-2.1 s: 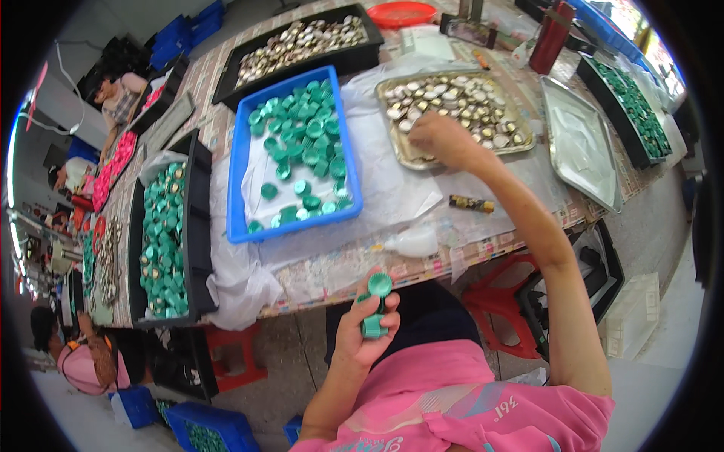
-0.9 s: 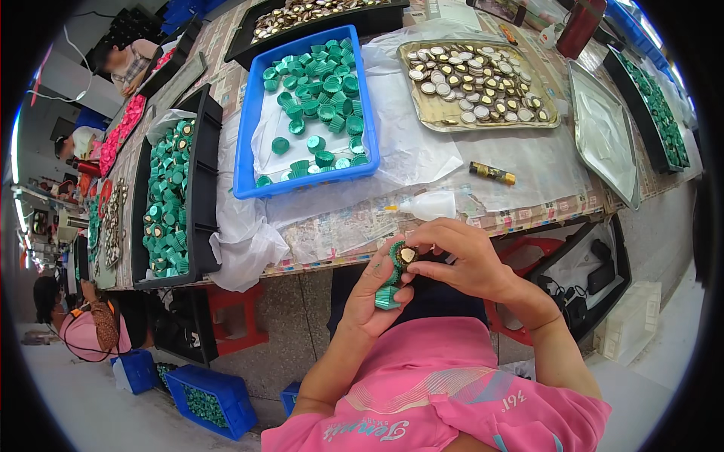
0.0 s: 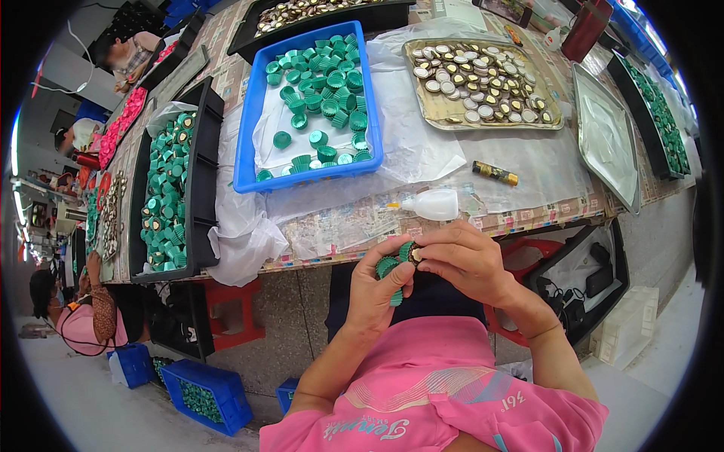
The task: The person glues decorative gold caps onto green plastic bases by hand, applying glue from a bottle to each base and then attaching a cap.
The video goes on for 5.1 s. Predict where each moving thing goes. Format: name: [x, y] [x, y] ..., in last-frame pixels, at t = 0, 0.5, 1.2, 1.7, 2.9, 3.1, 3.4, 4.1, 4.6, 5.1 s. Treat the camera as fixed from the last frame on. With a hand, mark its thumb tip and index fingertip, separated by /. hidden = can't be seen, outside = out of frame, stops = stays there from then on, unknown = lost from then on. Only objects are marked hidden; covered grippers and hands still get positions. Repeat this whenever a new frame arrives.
white glue bottle with yellow tip: [433, 205] [433, 205] [433, 205] [433, 205] [451, 230] [457, 244] [450, 256] [448, 253] [449, 226] [432, 212]
green fluted plastic base: [407, 252] [402, 250] [374, 257] hidden hidden hidden hidden hidden hidden hidden
green fluted plastic base: [386, 267] [385, 266] [349, 269] hidden [364, 254] [378, 255] [384, 257] [389, 255] [368, 249] [379, 234]
green fluted plastic base: hidden hidden hidden hidden [361, 273] [372, 275] [380, 278] [383, 275] [351, 264] [364, 251]
green fluted plastic base: [396, 297] [394, 296] [364, 300] [159, 265] [355, 298] [365, 301] [375, 302] [378, 298] [365, 296] [377, 284]
gold and brown cap: [416, 255] [405, 254] [374, 257] hidden hidden hidden hidden hidden hidden hidden
left hand: [410, 267]/[403, 239] [407, 261]/[405, 240] [367, 258]/[373, 243] [131, 233]/[133, 226] [344, 258]/[362, 230] [355, 259]/[377, 234] [362, 256]/[390, 240] [369, 256]/[391, 239] [377, 267]/[363, 236] [385, 258]/[361, 220]
right hand: [428, 267]/[426, 253] [419, 266]/[417, 250] [408, 276]/[404, 255] [413, 280]/[411, 269] [443, 252]/[453, 219] [445, 269]/[461, 233] [440, 277]/[457, 243] [436, 269]/[452, 239] [442, 240]/[458, 215] [452, 215]/[455, 192]

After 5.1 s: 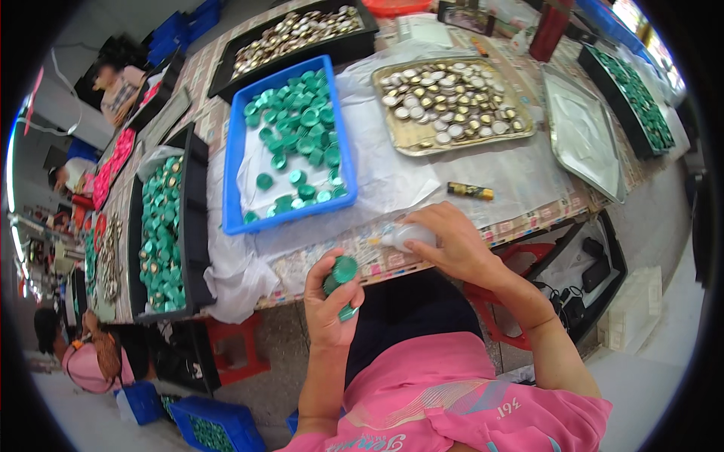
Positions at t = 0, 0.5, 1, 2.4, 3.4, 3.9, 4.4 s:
green fluted plastic base: [345, 269] [360, 262] [354, 274] [377, 293] [374, 297] [362, 304] hidden
green fluted plastic base: [333, 285] [365, 289] [355, 300] [362, 305] [359, 305] [339, 314] hidden
green fluted plastic base: [347, 313] [364, 313] [355, 323] [372, 329] [368, 331] [351, 338] hidden
gold and brown cap: hidden hidden [421, 127] [383, 297] [375, 298] [364, 306] hidden
left hand: [353, 290]/[327, 258] [346, 277]/[350, 246] [337, 286]/[351, 259] [373, 305]/[379, 277] [375, 301]/[383, 283] [361, 306]/[363, 290] [136, 283]/[132, 272]
right hand: [414, 243]/[416, 221] [436, 115]/[432, 99] [427, 122]/[421, 118] [396, 305]/[389, 292] [392, 312]/[376, 288] [383, 319]/[372, 296] [376, 326]/[369, 314]

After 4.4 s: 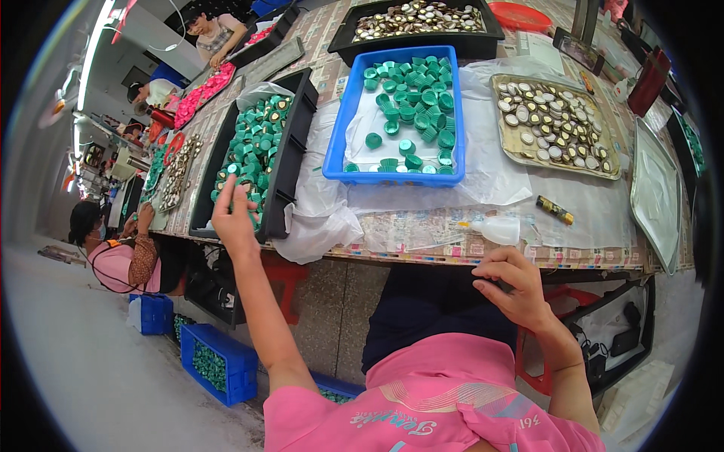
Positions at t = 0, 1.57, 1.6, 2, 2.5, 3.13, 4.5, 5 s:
white glue bottle with yellow tip: [497, 229] [520, 273] [518, 274] [509, 273] [504, 271] [512, 270] [516, 219] [516, 219]
green fluted plastic base: hidden [466, 262] [466, 262] [458, 261] [458, 262] [453, 255] [490, 263] [496, 262]
green fluted plastic base: hidden [448, 294] [448, 294] [444, 293] [440, 297] [441, 292] [471, 298] [479, 296]
left hand: [242, 185]/[239, 175] [452, 262]/[469, 247] [452, 261]/[468, 247] [446, 257]/[461, 249] [444, 261]/[458, 252] [456, 271]/[450, 244] [478, 262]/[502, 253] [483, 260]/[503, 251]
right hand: [478, 286]/[479, 271] [515, 277]/[530, 252] [513, 277]/[528, 253] [495, 277]/[511, 254] [490, 276]/[505, 254] [498, 276]/[514, 256] [576, 165]/[575, 155] [544, 138]/[541, 133]

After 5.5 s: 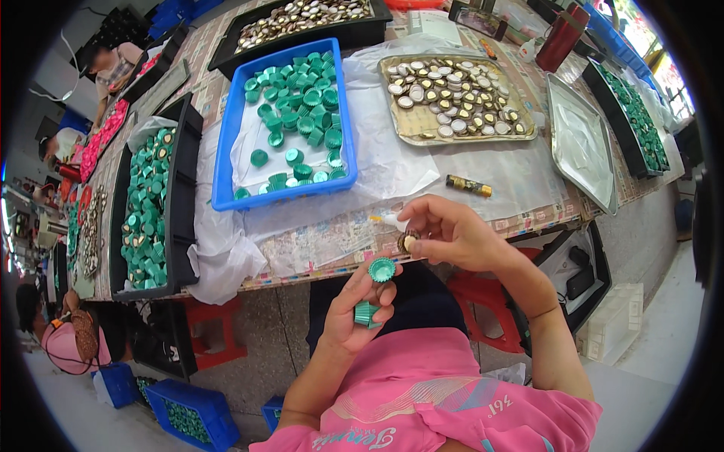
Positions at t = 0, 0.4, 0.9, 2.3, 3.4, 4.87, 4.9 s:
green fluted plastic base: [382, 270] [380, 284] [385, 278] [400, 283] [397, 283] [391, 286] [390, 286]
green fluted plastic base: [368, 314] [367, 324] [373, 320] [386, 323] [393, 322] [363, 314] [362, 315]
gold and brown cap: [407, 243] [387, 280] [399, 280] [407, 285] [398, 286] hidden hidden
left hand: [364, 276]/[385, 252] [367, 292]/[382, 266] [372, 287]/[387, 262] [397, 296]/[402, 267] [401, 290]/[403, 269] [390, 301]/[384, 275] [388, 302]/[383, 274]
right hand: [415, 243]/[403, 230] [400, 291]/[386, 270] [414, 293]/[405, 273] [423, 294]/[420, 280] [412, 295]/[409, 274] [402, 294]/[397, 275] [401, 293]/[397, 274]

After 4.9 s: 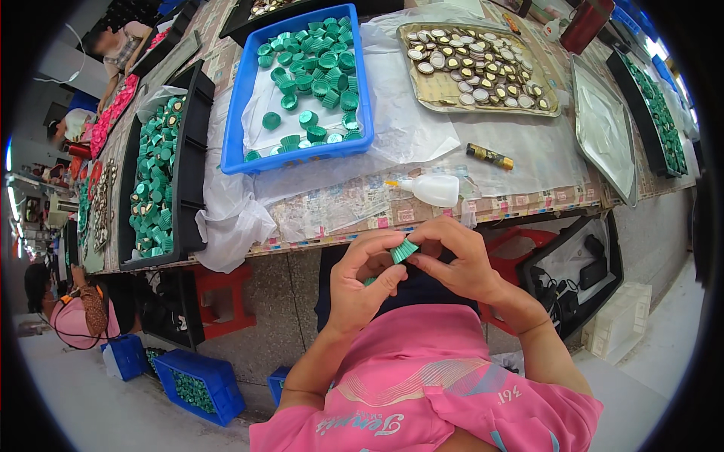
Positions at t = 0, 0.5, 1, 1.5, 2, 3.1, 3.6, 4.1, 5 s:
white glue bottle with yellow tip: [432, 189] [432, 189] [432, 189] [432, 189] [432, 189] [434, 196] [443, 240] [439, 239] [440, 212]
green fluted plastic base: [403, 251] [337, 237] hidden hidden hidden hidden hidden hidden hidden
green fluted plastic base: [370, 281] [323, 285] [146, 249] [373, 250] [385, 252] [360, 243] [369, 244] [375, 245] [350, 239]
green fluted plastic base: hidden hidden hidden [360, 238] [362, 256] [344, 270] [358, 274] [363, 275] [330, 263]
left hand: [400, 268]/[395, 237] [331, 247]/[329, 217] [115, 221]/[115, 207] [350, 249]/[357, 213] [343, 236]/[358, 218] [347, 254]/[353, 224] [353, 252]/[369, 225] [363, 255]/[375, 228] [355, 260]/[344, 224]
right hand: [415, 260]/[411, 237] [403, 268]/[404, 247] [401, 272]/[402, 259] [387, 273]/[379, 239] [398, 268]/[393, 238] [420, 215]/[425, 183] [423, 264]/[444, 227] [419, 261]/[435, 228] [425, 230]/[443, 204]

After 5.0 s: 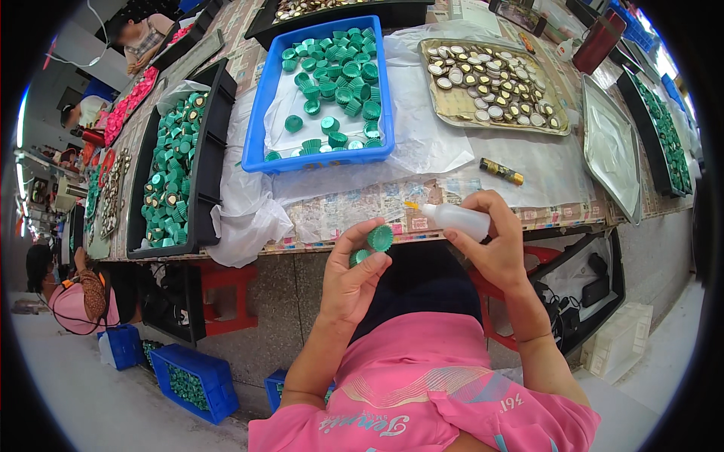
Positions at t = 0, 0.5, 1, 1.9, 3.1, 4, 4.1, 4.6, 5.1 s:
white glue bottle with yellow tip: [457, 220] [440, 200] [444, 195] stops
green fluted plastic base: [380, 237] [404, 218] [425, 221] [421, 214] [396, 220] [401, 232] [399, 233] [400, 233] [412, 239]
green fluted plastic base: [360, 259] [386, 238] [406, 239] [400, 229] [389, 242] [381, 242] [378, 243] [375, 249] [404, 263]
gold and brown cap: hidden hidden hidden hidden [408, 219] [408, 231] [407, 233] [408, 237] [415, 240]
left hand: [384, 257]/[374, 223] [409, 240]/[389, 207] [426, 245]/[408, 206] [414, 231]/[411, 197] [375, 214]/[398, 200] [389, 237]/[403, 216] [388, 238]/[400, 217] [397, 242]/[407, 219] [407, 234]/[421, 224]
right hand: [450, 232]/[467, 209] [465, 194]/[471, 173] [506, 79]/[513, 69] [482, 88]/[489, 84] [421, 233]/[413, 211] [421, 247]/[418, 227] [420, 249]/[416, 228] [419, 251]/[415, 233] [420, 259]/[413, 224]

